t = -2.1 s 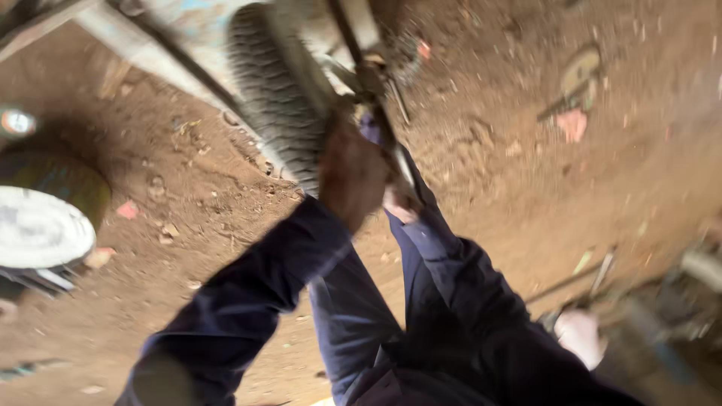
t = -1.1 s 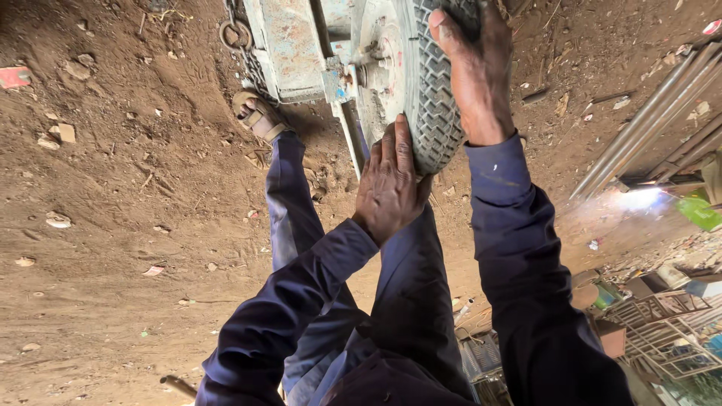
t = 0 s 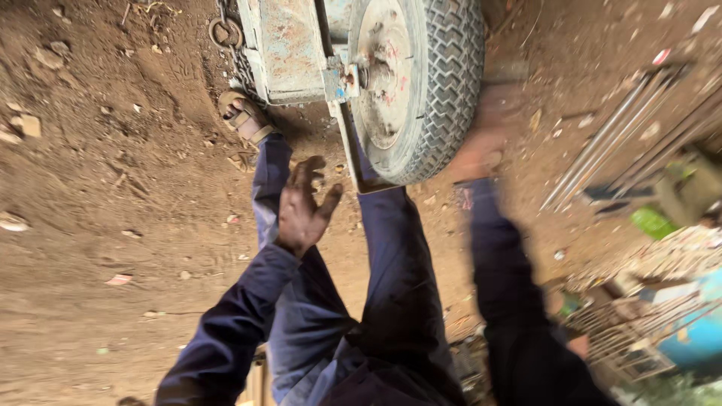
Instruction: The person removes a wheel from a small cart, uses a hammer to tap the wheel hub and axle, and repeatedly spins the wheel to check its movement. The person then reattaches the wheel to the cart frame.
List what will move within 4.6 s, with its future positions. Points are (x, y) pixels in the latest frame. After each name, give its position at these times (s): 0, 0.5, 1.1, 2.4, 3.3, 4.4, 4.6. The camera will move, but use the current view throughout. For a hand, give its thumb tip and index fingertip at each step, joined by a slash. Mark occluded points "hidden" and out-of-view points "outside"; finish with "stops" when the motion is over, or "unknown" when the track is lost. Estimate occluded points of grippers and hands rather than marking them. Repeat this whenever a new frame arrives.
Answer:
wheel with treaded rubber tire: (414, 73) (414, 73) (366, 88) (344, 96) (355, 83) (370, 91) (368, 82)
left hand: (341, 180)/(320, 153) (325, 166)/(312, 148) (332, 136)/(310, 103) (372, 125)/(378, 106) (376, 102)/(327, 58) (292, 113)/(278, 79) (314, 132)/(298, 106)
right hand: (547, 84)/(533, 53) (539, 78)/(510, 49) (385, 183)/(409, 147) (368, 176)/(347, 175) (369, 175)/(343, 172) (427, 180)/(408, 180) (447, 151)/(431, 141)

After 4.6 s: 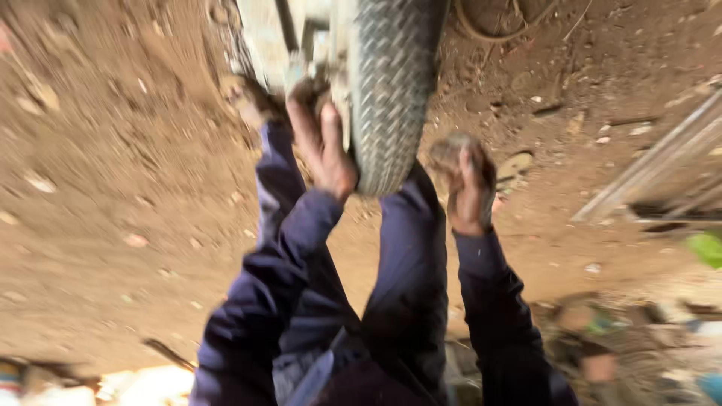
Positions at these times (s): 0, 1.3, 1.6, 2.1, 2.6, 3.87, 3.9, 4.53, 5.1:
wheel with treaded rubber tire: (389, 73) (381, 85) (385, 74) (385, 74) (375, 66) (376, 74) (375, 73) (365, 81) (361, 87)
left hand: (329, 119)/(317, 92) (303, 158)/(287, 147) (288, 159)/(271, 150) (275, 159)/(262, 152) (282, 160)/(270, 153) (418, 166)/(361, 90) (420, 151)/(361, 78) (395, 190)/(350, 115) (418, 176)/(361, 96)
right hand: (464, 153)/(448, 141) (372, 174)/(420, 145) (392, 229)/(403, 218) (435, 140)/(461, 106) (390, 116)/(455, 67) (371, 187)/(422, 146) (370, 191)/(426, 147) (420, 103)/(463, 54) (431, 139)/(457, 88)

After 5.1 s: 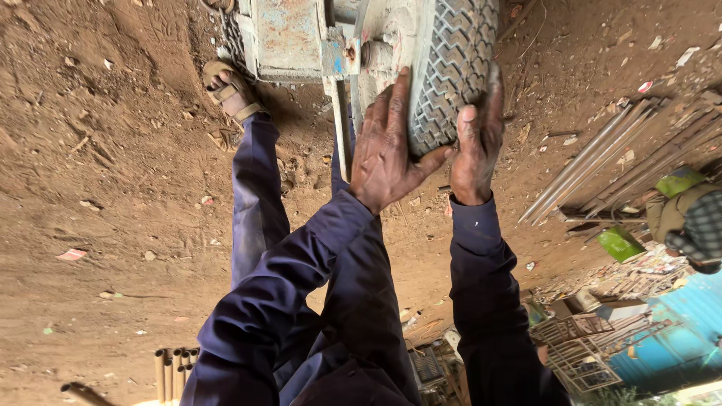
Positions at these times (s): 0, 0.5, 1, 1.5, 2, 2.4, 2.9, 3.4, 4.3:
wheel with treaded rubber tire: (423, 54) (454, 110) (454, 110) (454, 110) (454, 110) (454, 110) (421, 108) (408, 101) (439, 131)
left hand: (449, 156)/(396, 71) (430, 163)/(381, 90) (256, 202)/(221, 179) (298, 204)/(279, 185) (280, 213)/(266, 196) (311, 130)/(273, 92) (391, 163)/(400, 131) (370, 217)/(359, 153) (451, 122)/(448, 41)
right hand: (477, 114)/(492, 63) (476, 137)/(490, 98) (435, 181)/(451, 151) (382, 235)/(382, 213) (374, 239)/(372, 221) (392, 197)/(391, 185) (387, 119)/(379, 136) (378, 139)/(379, 142) (424, 133)/(412, 131)

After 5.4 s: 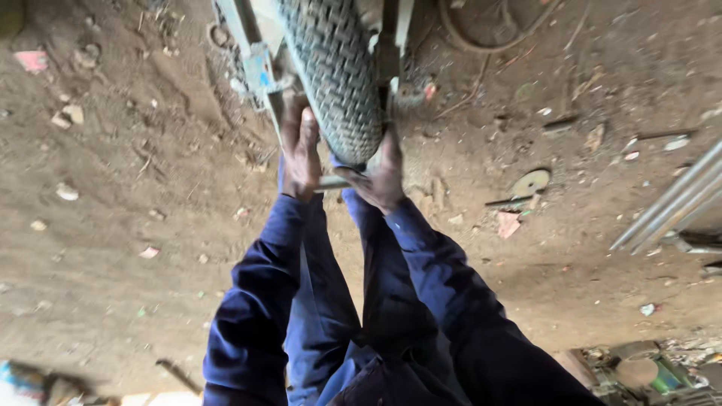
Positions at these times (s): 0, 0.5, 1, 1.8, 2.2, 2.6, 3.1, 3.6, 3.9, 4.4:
wheel with treaded rubber tire: (329, 62) (295, 65) (312, 60) (298, 56) (277, 49) (311, 50) (293, 44) (299, 34) (305, 44) (316, 51)
left hand: (298, 116)/(303, 98) (251, 102)/(287, 78) (270, 76)/(290, 58) (325, 132)/(314, 124) (310, 120)/(293, 100) (329, 119)/(342, 110) (329, 112)/(331, 102) (321, 121)/(318, 107) (340, 120)/(323, 105) (330, 160)/(324, 140)
right hand: (339, 173)/(377, 122) (293, 156)/(351, 93) (299, 91)/(350, 13) (338, 101)/(397, 7) (330, 93)/outside (320, 93)/(382, 18) (333, 99)/(374, 31) (342, 105)/(397, 37) (354, 112)/(406, 47) (332, 164)/(374, 118)

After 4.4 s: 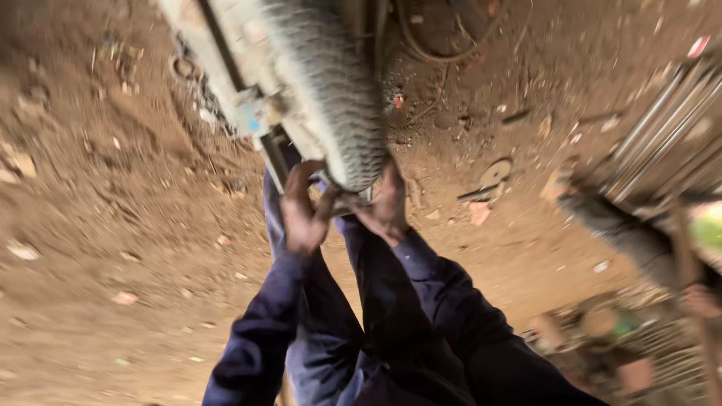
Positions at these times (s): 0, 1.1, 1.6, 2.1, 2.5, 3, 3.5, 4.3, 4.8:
wheel with treaded rubber tire: (322, 85) (277, 107) (285, 120) (289, 117) (300, 130) (340, 136) (338, 105) (344, 87) (355, 85)
left hand: (329, 186)/(321, 166) (317, 154)/(298, 125) (306, 167)/(301, 133) (326, 224)/(287, 163) (287, 214)/(266, 159) (280, 177)/(259, 148) (328, 220)/(271, 172) (364, 167)/(285, 127) (387, 163)/(319, 110)
right hand: (333, 191)/(372, 141) (321, 205)/(371, 154) (319, 221)/(360, 156) (311, 235)/(356, 201) (322, 246)/(369, 187) (390, 206)/(414, 158) (313, 164)/(368, 111) (334, 75)/(331, 56) (373, 26)/(353, 23)

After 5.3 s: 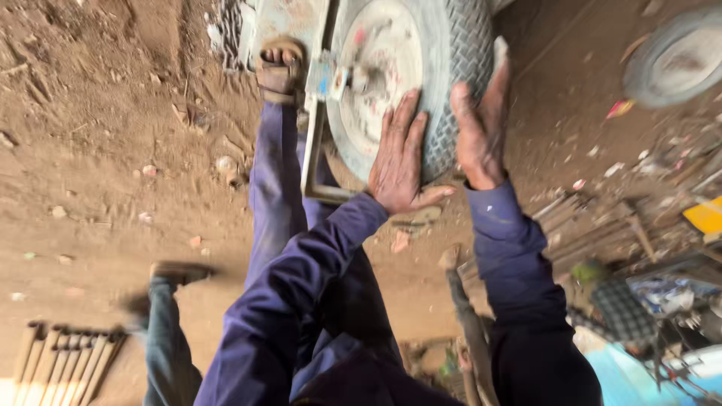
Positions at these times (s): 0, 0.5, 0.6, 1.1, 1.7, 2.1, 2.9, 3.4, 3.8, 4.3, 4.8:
wheel with treaded rubber tire: (408, 79) (402, 88) (397, 85) (402, 104) (384, 99) (347, 82) (347, 82) (347, 82) (347, 82) (406, 86) (340, 46)
left hand: (450, 200)/(415, 123) (438, 191)/(405, 119) (418, 197)/(377, 121) (435, 188)/(404, 120) (323, 165)/(297, 150) (302, 155)/(271, 148) (325, 174)/(293, 167) (321, 181)/(300, 174) (327, 170)/(303, 168) (342, 167)/(313, 161) (337, 189)/(316, 176)
right hand: (464, 99)/(498, 54) (515, 76)/(534, 47) (523, 71)/(542, 37) (446, 103)/(501, 63) (462, 127)/(493, 96) (400, 225)/(413, 209) (406, 247)/(411, 235) (472, 211)/(527, 187) (517, 245)/(562, 188) (450, 167)/(516, 153) (427, 167)/(499, 147)

